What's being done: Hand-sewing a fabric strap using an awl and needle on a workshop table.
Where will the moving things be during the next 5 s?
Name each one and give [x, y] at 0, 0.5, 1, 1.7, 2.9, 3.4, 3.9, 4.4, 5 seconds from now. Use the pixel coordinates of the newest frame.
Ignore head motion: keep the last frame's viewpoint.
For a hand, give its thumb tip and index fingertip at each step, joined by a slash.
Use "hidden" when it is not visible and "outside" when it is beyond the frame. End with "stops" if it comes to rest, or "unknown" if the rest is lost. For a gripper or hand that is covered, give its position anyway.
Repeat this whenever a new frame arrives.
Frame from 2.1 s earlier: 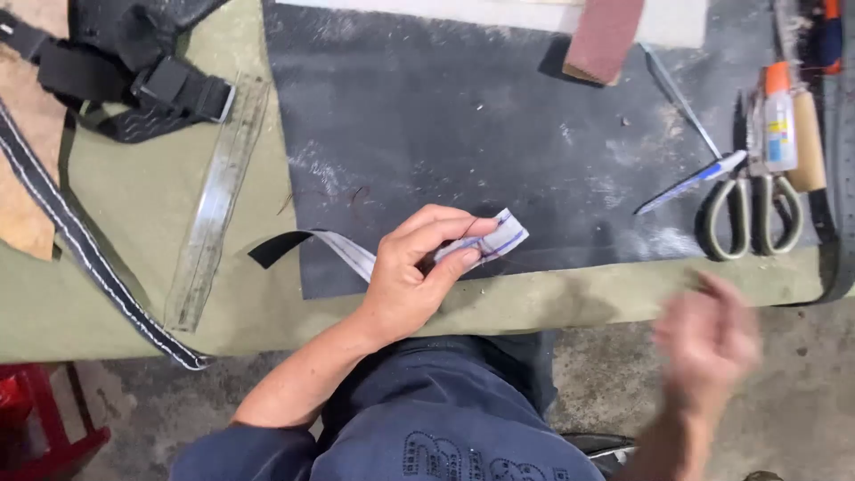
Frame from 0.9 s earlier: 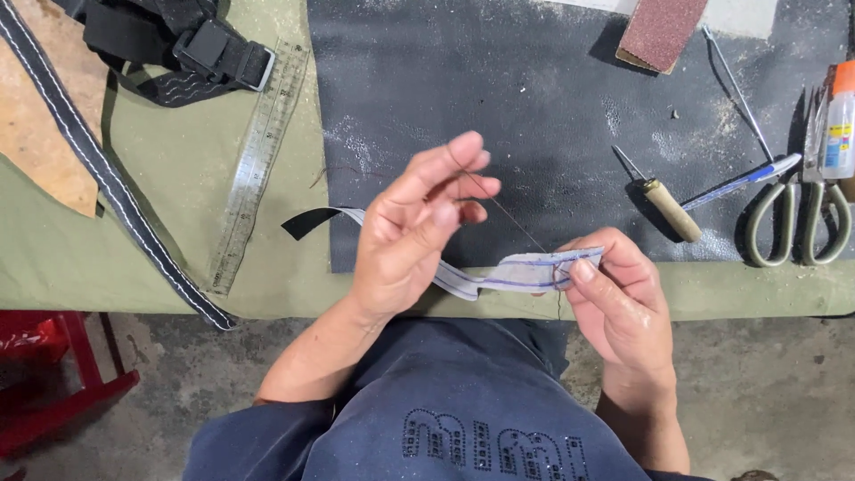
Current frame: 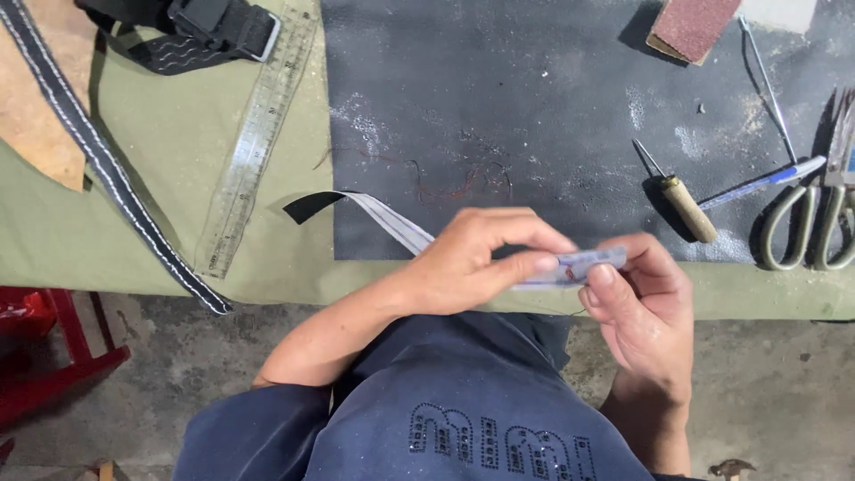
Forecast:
black and white strap with blue lines: [417, 240] [428, 247] [423, 246] [438, 254] [454, 266] [455, 262] [448, 259] [515, 293] [535, 293]
left hand: [554, 261]/[577, 245] [555, 249]/[563, 249] [555, 257]/[563, 253] [575, 276]/[563, 245] [582, 258]/[580, 213] [592, 262]/[594, 245] [575, 269]/[583, 250] [586, 250]/[623, 227] [570, 263]/[579, 270]
right hand: [599, 273]/[605, 257] [606, 301]/[659, 261] [638, 266]/[637, 283] [632, 261]/[625, 258] [628, 236]/[632, 234] [617, 240]/[614, 236] [627, 251]/[621, 252] [642, 263]/[636, 262] [652, 276]/[655, 274]

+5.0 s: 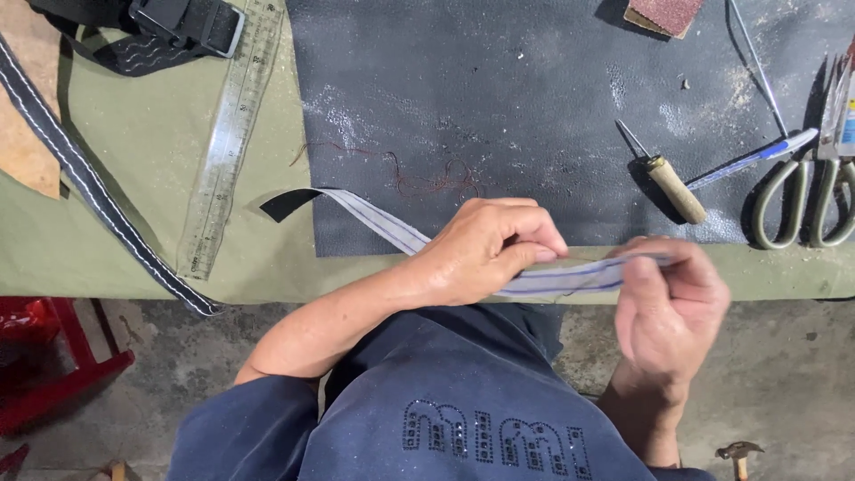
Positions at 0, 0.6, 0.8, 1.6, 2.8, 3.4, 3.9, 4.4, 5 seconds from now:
black and white strap with blue lines: [518, 282] [478, 221] [479, 222] [441, 223] [477, 223] [470, 226] [477, 223] [483, 219] [479, 215]
left hand: [551, 250]/[561, 257] [602, 268]/[608, 240] [613, 286]/[621, 218] [560, 280]/[570, 282] [603, 294]/[622, 262] [624, 271]/[658, 212] [616, 274]/[630, 201] [605, 245]/[619, 202] [586, 236]/[603, 199]
right hand: [637, 260]/[640, 257] [644, 257]/[640, 258] [635, 259]/[634, 260] [597, 281]/[605, 299] [627, 280]/[621, 282] [650, 268]/[642, 271] [651, 251]/[642, 261] [635, 234]/[629, 238] [637, 216]/[628, 212]

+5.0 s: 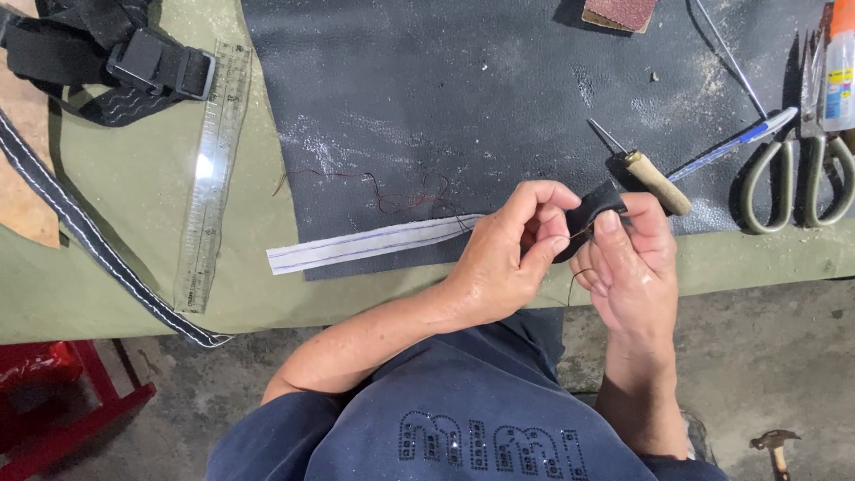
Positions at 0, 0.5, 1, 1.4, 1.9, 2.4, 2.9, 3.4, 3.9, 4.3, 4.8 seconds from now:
black and white strap with blue lines: [454, 227] [446, 227] [440, 231] [437, 226] [421, 230] stops
dark red sewing thread: [414, 199] [413, 198] [410, 199] [409, 202] [397, 199] stops
left hand: [561, 239]/[573, 201] [570, 227]/[562, 166] [571, 231]/[569, 154] [566, 210]/[559, 150] [536, 168]/[535, 130] [526, 169]/[522, 124] [535, 178]/[536, 129] [524, 164]/[525, 126] [528, 175]/[528, 132] [533, 186]/[538, 137] [537, 194]/[526, 129]
right hand: [611, 214]/[601, 211] [599, 222]/[589, 221] [581, 238]/[573, 236] [569, 239]/[562, 240] [554, 216]/[565, 206] [528, 223]/[534, 215] [536, 200]/[542, 205] [541, 232]/[536, 227] [556, 236]/[552, 221] [547, 218]/[542, 219] [541, 214]/[540, 217]

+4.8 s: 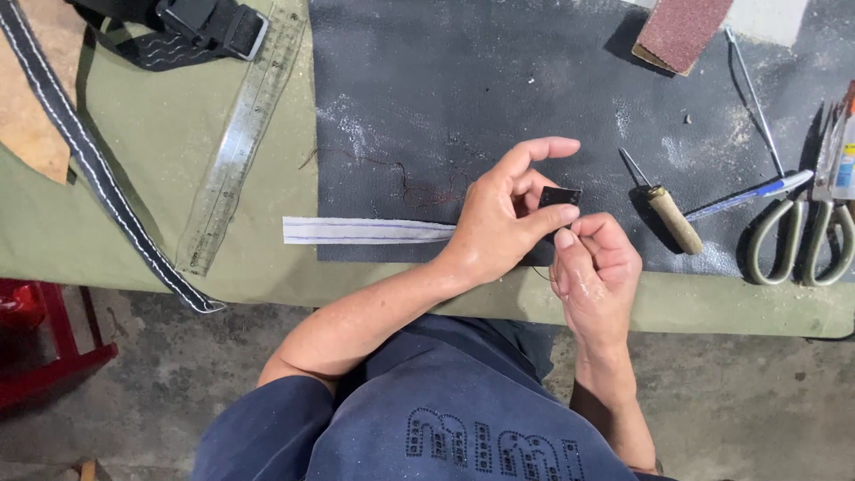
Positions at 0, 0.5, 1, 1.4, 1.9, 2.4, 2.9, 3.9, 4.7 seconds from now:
black and white strap with blue lines: [441, 231] [421, 238] [421, 246] [414, 244] [484, 249] [448, 201] [410, 189] [426, 195] [422, 170]
wooden-handled awl: [669, 212] [669, 212] [669, 212] [669, 212] [669, 212] [669, 212] [669, 212] [669, 212] [643, 175]
dark red sewing thread: [425, 196] [413, 198] [423, 200] [415, 198] [549, 248] [539, 223] [540, 200] [554, 174] [505, 80]
left hand: [567, 211]/[566, 146] [542, 189]/[544, 129] [548, 231]/[560, 162] [524, 246]/[524, 165] [492, 270]/[521, 182] [389, 159]/[384, 92] [518, 207]/[538, 173] [497, 36]/[502, 28] [547, 199]/[545, 204]
right hand: [563, 232]/[562, 234] [547, 249]/[544, 251] [566, 218]/[563, 215] [537, 229]/[537, 227] [605, 217]/[605, 218] [618, 211]/[630, 198] [623, 190]/[610, 179] [596, 213]/[608, 187] [642, 182]/[658, 178]

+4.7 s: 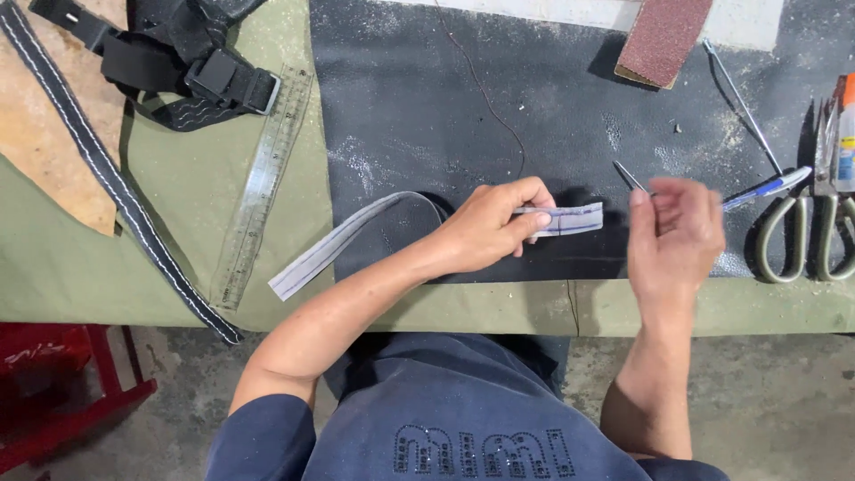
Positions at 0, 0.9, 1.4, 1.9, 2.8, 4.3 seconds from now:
black and white strap with blue lines: [425, 200] [401, 199] [400, 205] [398, 207] [401, 209] [405, 236]
wooden-handled awl: [639, 187] [585, 323] [586, 330] [591, 329] [580, 329] [549, 307]
dark red sewing thread: [494, 114] [477, 137] [472, 136] [471, 138] [474, 156] [482, 176]
left hand: [544, 218]/[543, 223] [501, 261]/[517, 237] [496, 265]/[521, 229] [503, 260]/[522, 212] [507, 265]/[534, 216] [503, 272]/[548, 233]
right hand: [636, 194]/[652, 190] [553, 291]/[516, 267] [552, 299]/[520, 274] [566, 298]/[528, 275] [556, 300]/[519, 276] [534, 284]/[515, 281]

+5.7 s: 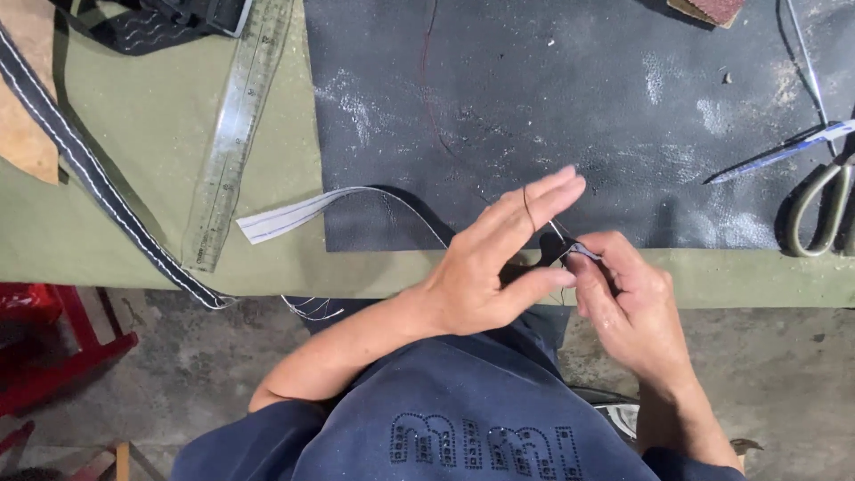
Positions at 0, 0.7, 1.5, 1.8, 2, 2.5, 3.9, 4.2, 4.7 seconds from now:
black and white strap with blue lines: [414, 214] [407, 208] [401, 208] [434, 177] [445, 180] [448, 178] [419, 150] [434, 145] [441, 146]
wooden-handled awl: [597, 267] [590, 277] [592, 281] [558, 295] [557, 309] hidden hidden [554, 280] [556, 262]
dark red sewing thread: [526, 200] [516, 172] [516, 188] [533, 199] [532, 206] [553, 254] [449, 153] [466, 148] [479, 159]
left hand: [567, 273]/[575, 193] [542, 275]/[558, 149] [536, 264]/[541, 143] [514, 275]/[576, 161] [512, 287]/[579, 172] [478, 298]/[604, 231] [495, 242]/[465, 89] [515, 244]/[486, 85] [509, 246]/[507, 102]
right hand: [576, 262]/[567, 264] [563, 270]/[560, 266] [565, 277]/[552, 277] [558, 302]/[535, 296] [568, 321]/[528, 294] [564, 339]/[534, 297] [626, 276]/[614, 247] [571, 293]/[558, 273] [572, 280]/[560, 262]

